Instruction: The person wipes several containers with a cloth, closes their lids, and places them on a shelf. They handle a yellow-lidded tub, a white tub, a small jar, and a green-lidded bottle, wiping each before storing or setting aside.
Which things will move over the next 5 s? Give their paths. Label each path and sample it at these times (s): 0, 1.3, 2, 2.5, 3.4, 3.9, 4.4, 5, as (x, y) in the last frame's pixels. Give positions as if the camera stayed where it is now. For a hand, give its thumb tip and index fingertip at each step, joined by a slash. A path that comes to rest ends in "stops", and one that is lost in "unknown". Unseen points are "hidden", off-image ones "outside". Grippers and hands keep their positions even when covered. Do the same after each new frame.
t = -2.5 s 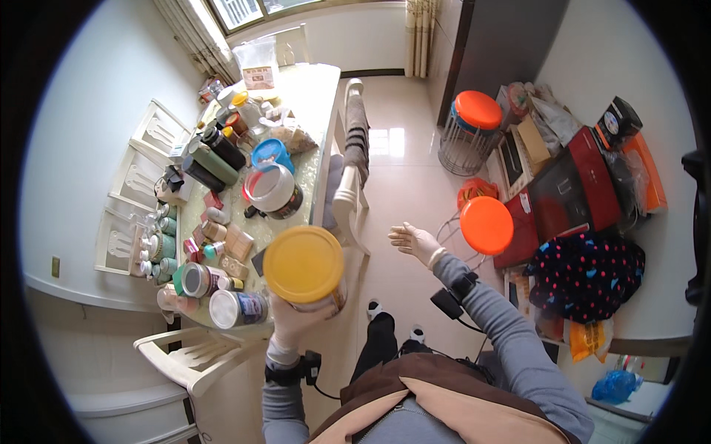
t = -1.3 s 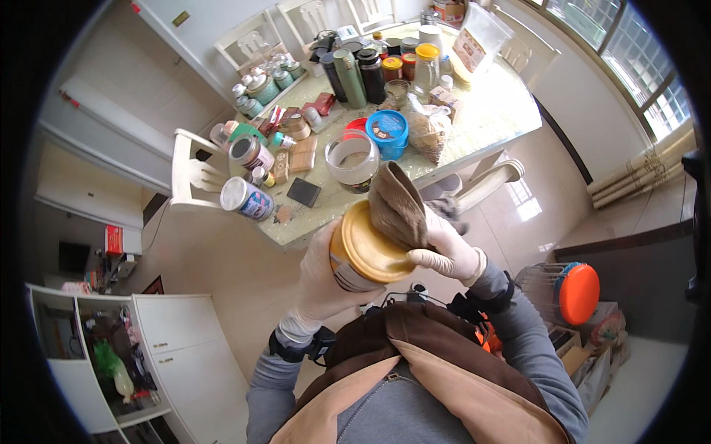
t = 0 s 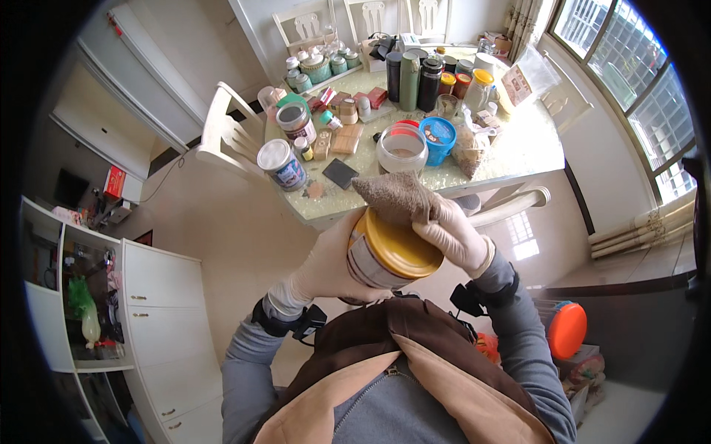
yellow-lidded tub: (389, 249) (359, 184) (413, 246) (365, 202) (365, 195) (355, 182) (331, 210) (272, 264)
brown striped cloth: (398, 198) (419, 208) (443, 282) (429, 208) (406, 201) (405, 251) (418, 249) (478, 226)
left hand: (384, 287)/(379, 211) (389, 211)/(342, 166) (391, 264)/(380, 190) (393, 261)/(374, 199) (378, 219)/(355, 180) (345, 232)/(328, 186) (336, 247)/(317, 208) (273, 292)/(248, 266)
right hand: (415, 226)/(395, 196) (381, 277)/(380, 232) (431, 242)/(415, 208) (408, 236)/(423, 195) (407, 191)/(405, 161) (377, 203)/(372, 164) (423, 233)/(405, 212) (546, 200)/(542, 193)

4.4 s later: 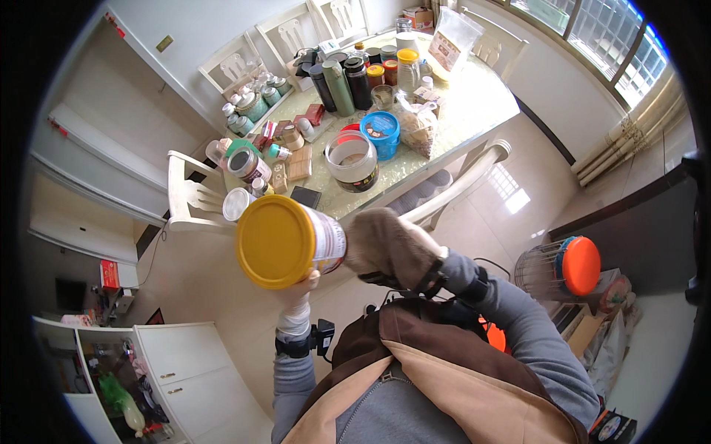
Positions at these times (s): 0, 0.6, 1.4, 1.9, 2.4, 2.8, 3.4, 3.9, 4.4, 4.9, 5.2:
yellow-lidded tub: (291, 242) (255, 303) outside outside outside hidden hidden hidden hidden hidden hidden
brown striped cloth: (387, 249) (446, 196) stops
left hand: (306, 274)/(280, 244) (267, 332)/(241, 316) outside outside outside outside outside outside outside outside outside
right hand: (379, 234)/(357, 219) (503, 153)/(497, 147) (251, 391)/(218, 388) outside outside unknown

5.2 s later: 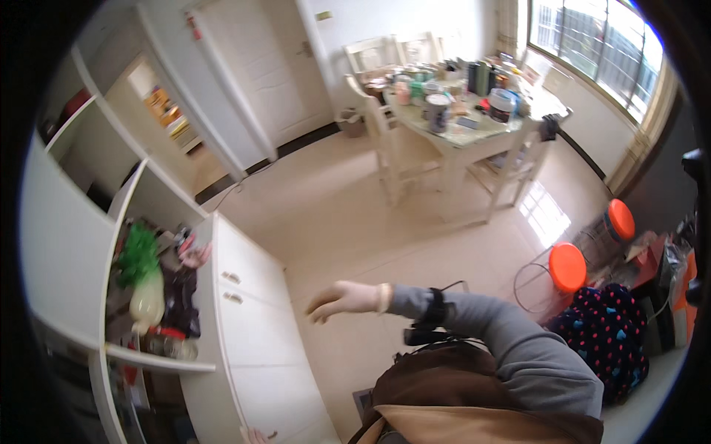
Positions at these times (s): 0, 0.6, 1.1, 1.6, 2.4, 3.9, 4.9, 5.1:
white tub with black label: (501, 105) (501, 105) (501, 105) (503, 117) (496, 138) (491, 124) (500, 131) (498, 128)
left hand: (248, 435)/(242, 423) (378, 156)/(387, 168) (441, 109)/(445, 114) (457, 103)/(457, 103) (465, 101)/(462, 99) (501, 98)/(502, 105) (504, 125)/(487, 104) (503, 123)/(487, 103)
right hand: (316, 320)/(308, 318) (480, 192)/(473, 195) (511, 129)/(506, 131) (515, 122)/(512, 116) (493, 120)/(480, 110) (510, 113)/(496, 89) (508, 114)/(487, 98) (508, 114)/(487, 99)

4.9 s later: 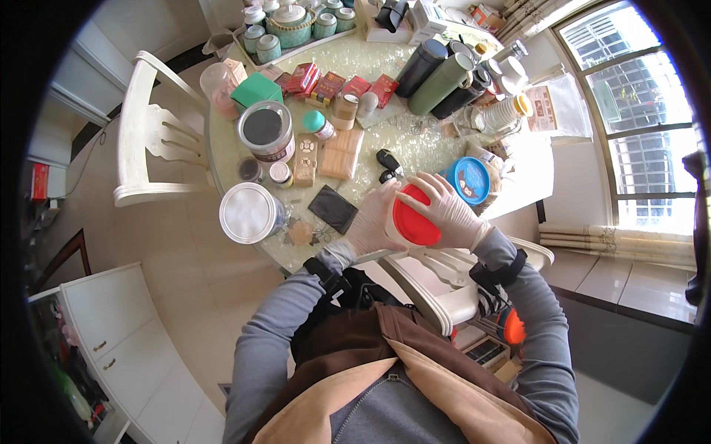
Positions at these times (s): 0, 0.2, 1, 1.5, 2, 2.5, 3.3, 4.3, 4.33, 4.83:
red round lid: (418, 215) (418, 213) (412, 212) (417, 207) (455, 120) (445, 124) stops
white tub with black label: (404, 218) (403, 216) (397, 216) (404, 215) (429, 128) (425, 136) stops
white-lidded blue can: (252, 213) (252, 213) (252, 213) (252, 213) (252, 213) (252, 213) (304, 218) (427, 209) stops
left hand: (405, 249)/(398, 182) (406, 247)/(401, 182) (401, 249)/(392, 184) (404, 246)/(396, 182) (313, 226)/(310, 222) (254, 237)/(212, 195) (304, 248)/(284, 177) (268, 186)/(271, 166) (230, 179)/(235, 170) (118, 273)/(124, 263)
right hand: (424, 241)/(400, 192) (425, 241)/(399, 192) (403, 244)/(410, 184) (417, 239)/(415, 180) (436, 143)/(463, 97) (449, 143)/(472, 107) (454, 273)/(460, 236) (358, 260)/(375, 206) (339, 242)/(360, 182) (271, 136)/(296, 81)

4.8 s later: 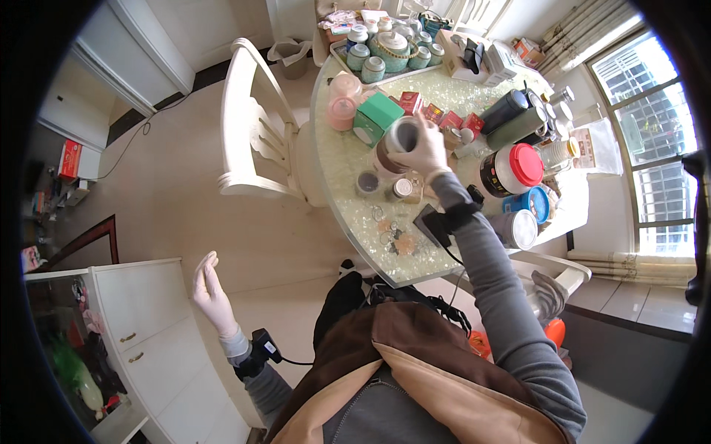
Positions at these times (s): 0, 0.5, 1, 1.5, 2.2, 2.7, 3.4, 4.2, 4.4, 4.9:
brown striped cloth: (547, 295) (547, 295) (547, 295) (547, 295) (547, 295) (547, 295) (547, 295) (544, 318) (526, 318) (443, 337)
clear jar with gray lid and purple label: (399, 144) (482, 202) (509, 253) (486, 243) (497, 227) stops
small clear jar with dark contents: (368, 183) (368, 183) (368, 183) (368, 183) (368, 183) (368, 183) (360, 178) (467, 291) (477, 319) (425, 351)
left hand: (206, 266)/(212, 256) (245, 199)/(253, 191) (287, 180)/(296, 174) (289, 193)/(294, 188) (328, 195)/(327, 189) (355, 211)/(341, 171) (361, 187)/(367, 178) (465, 318)/(475, 284) (470, 342)/(488, 303) (429, 371)/(458, 326)
right hand: (392, 154)/(418, 109) (521, 214)/(515, 187) (548, 275)/(542, 252) (472, 254)/(504, 222) (469, 251)/(491, 220) (457, 242)/(464, 217) (488, 276)/(499, 271) (549, 317)/(553, 315) (512, 334)/(540, 318) (438, 357)/(467, 349)

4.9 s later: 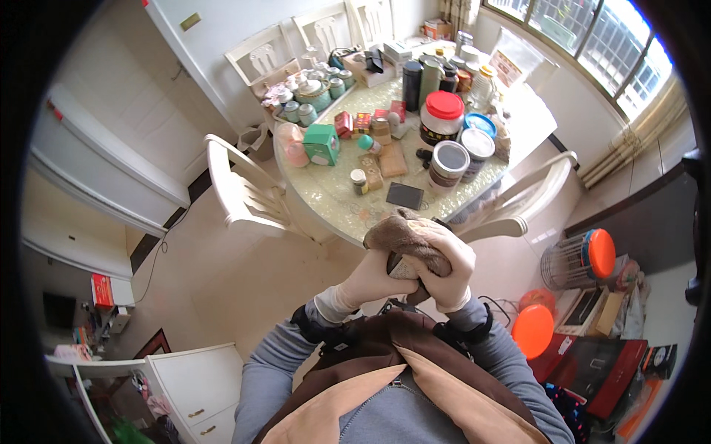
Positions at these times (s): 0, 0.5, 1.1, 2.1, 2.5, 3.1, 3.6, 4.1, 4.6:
brown striped cloth: (405, 242) (378, 222) (442, 214) (392, 214) (412, 242) (401, 226) (435, 270) (400, 220) (376, 251)
small clear jar with dark contents: (402, 265) (391, 244) (378, 221) (364, 200) (388, 214) (374, 208) (341, 232) (389, 220) (349, 240)
left hand: (417, 283)/(418, 231) (386, 268)/(395, 225) (385, 241)/(379, 205) (370, 207)/(375, 191) (388, 222)/(387, 198) (373, 218)/(370, 192) (350, 224)/(341, 220) (384, 223)/(397, 211) (328, 220)/(348, 224)
right hand: (406, 258)/(417, 231) (372, 242)/(387, 194) (476, 192)/(452, 179) (366, 256)/(399, 197) (402, 248)/(409, 190) (394, 259)/(396, 224) (440, 281)/(432, 247) (393, 245)/(394, 220) (383, 226)/(385, 212)

